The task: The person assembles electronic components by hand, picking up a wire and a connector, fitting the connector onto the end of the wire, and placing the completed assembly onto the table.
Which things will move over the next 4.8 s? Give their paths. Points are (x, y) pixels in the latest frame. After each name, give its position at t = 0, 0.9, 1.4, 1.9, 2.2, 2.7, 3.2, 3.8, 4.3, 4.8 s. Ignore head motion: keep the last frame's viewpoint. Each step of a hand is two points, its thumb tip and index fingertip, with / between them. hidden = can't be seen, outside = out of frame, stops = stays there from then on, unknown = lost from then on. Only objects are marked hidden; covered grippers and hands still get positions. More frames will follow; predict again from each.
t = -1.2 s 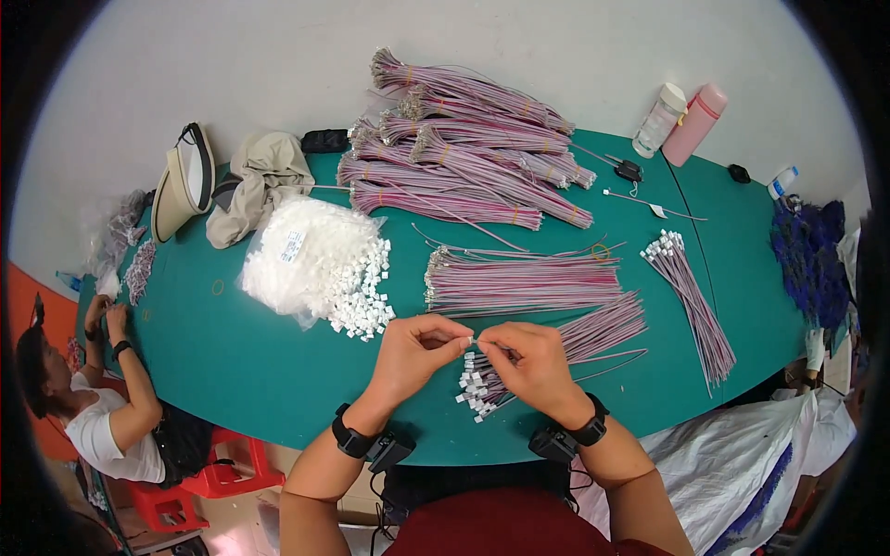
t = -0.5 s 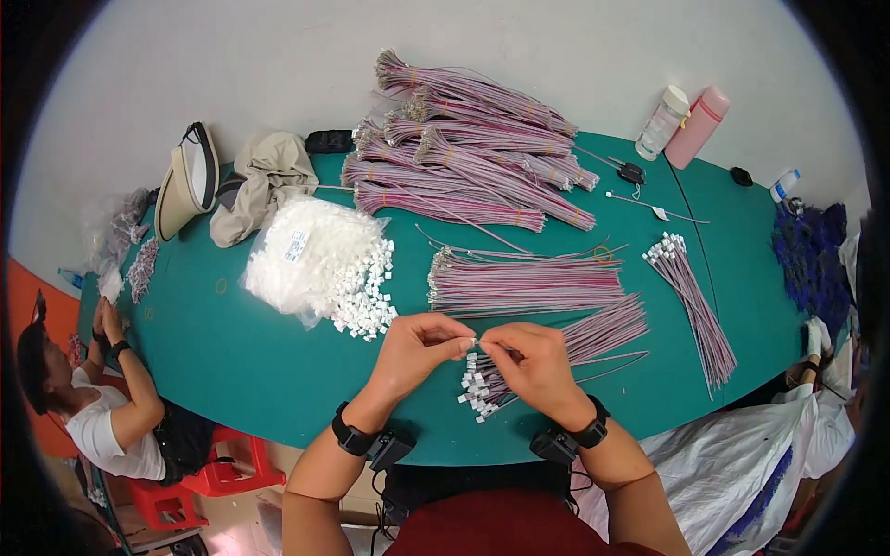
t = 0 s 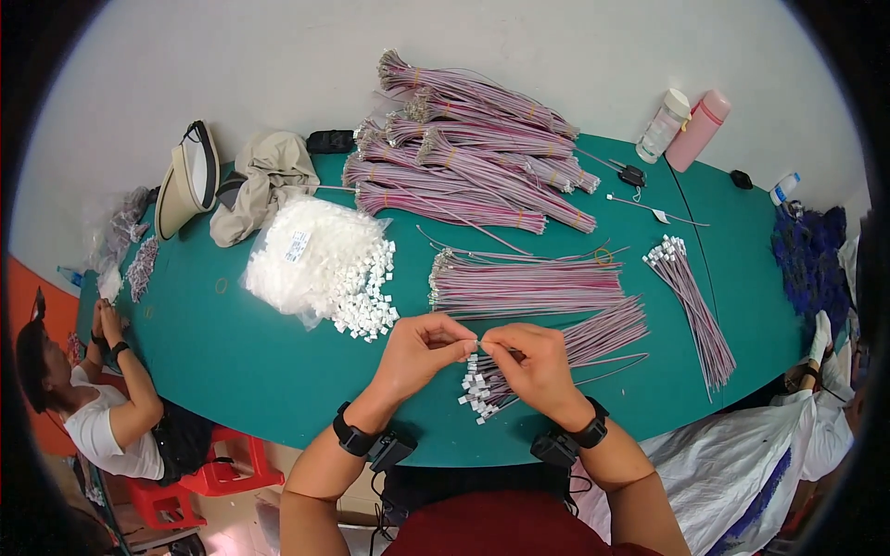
thin pink and grey wire: hidden hidden hidden hidden hidden hidden hidden (496, 314) (512, 314) (520, 314)
left hand: (471, 345)/(472, 337) (473, 347)/(474, 340) (472, 346)/(474, 340) (466, 336)/(475, 330) (473, 343)/(477, 335) (473, 341)/(476, 334) (467, 356)/(466, 343) (402, 314)/(403, 303) (443, 318)/(445, 311) (446, 317)/(449, 302)
right hand: (488, 346)/(489, 340) (488, 349)/(487, 346) (487, 348)/(485, 342) (491, 344)/(488, 339) (488, 344)/(486, 338) (493, 344)/(491, 340) (507, 334)/(505, 322) (504, 316)/(503, 308) (522, 314)/(520, 304) (532, 313)/(528, 305)

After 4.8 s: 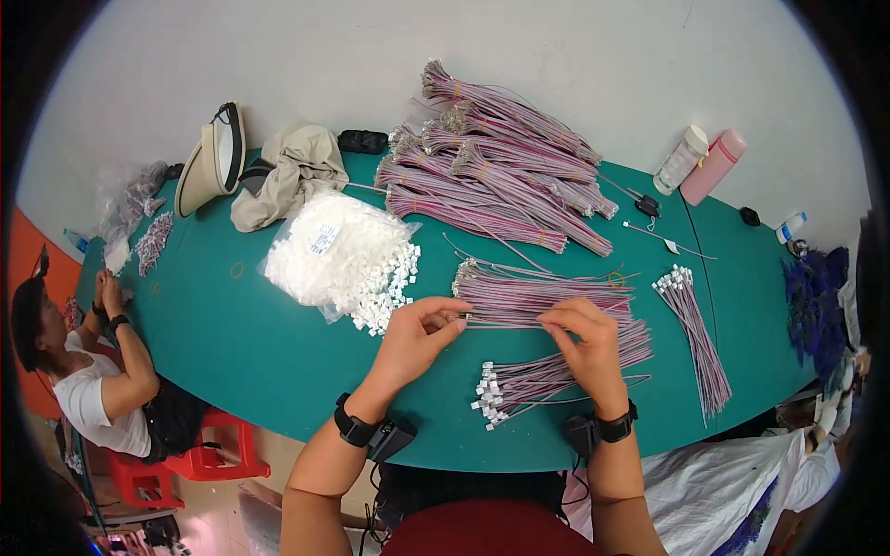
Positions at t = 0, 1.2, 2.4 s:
thin pink and grey wire: (537, 327) (539, 324) (528, 348)
left hand: (465, 324)/(469, 310) (446, 325)/(463, 321) (457, 325)/(474, 315)
right hand: (549, 327)/(546, 318) (554, 326)/(550, 318) (534, 343)/(540, 337)

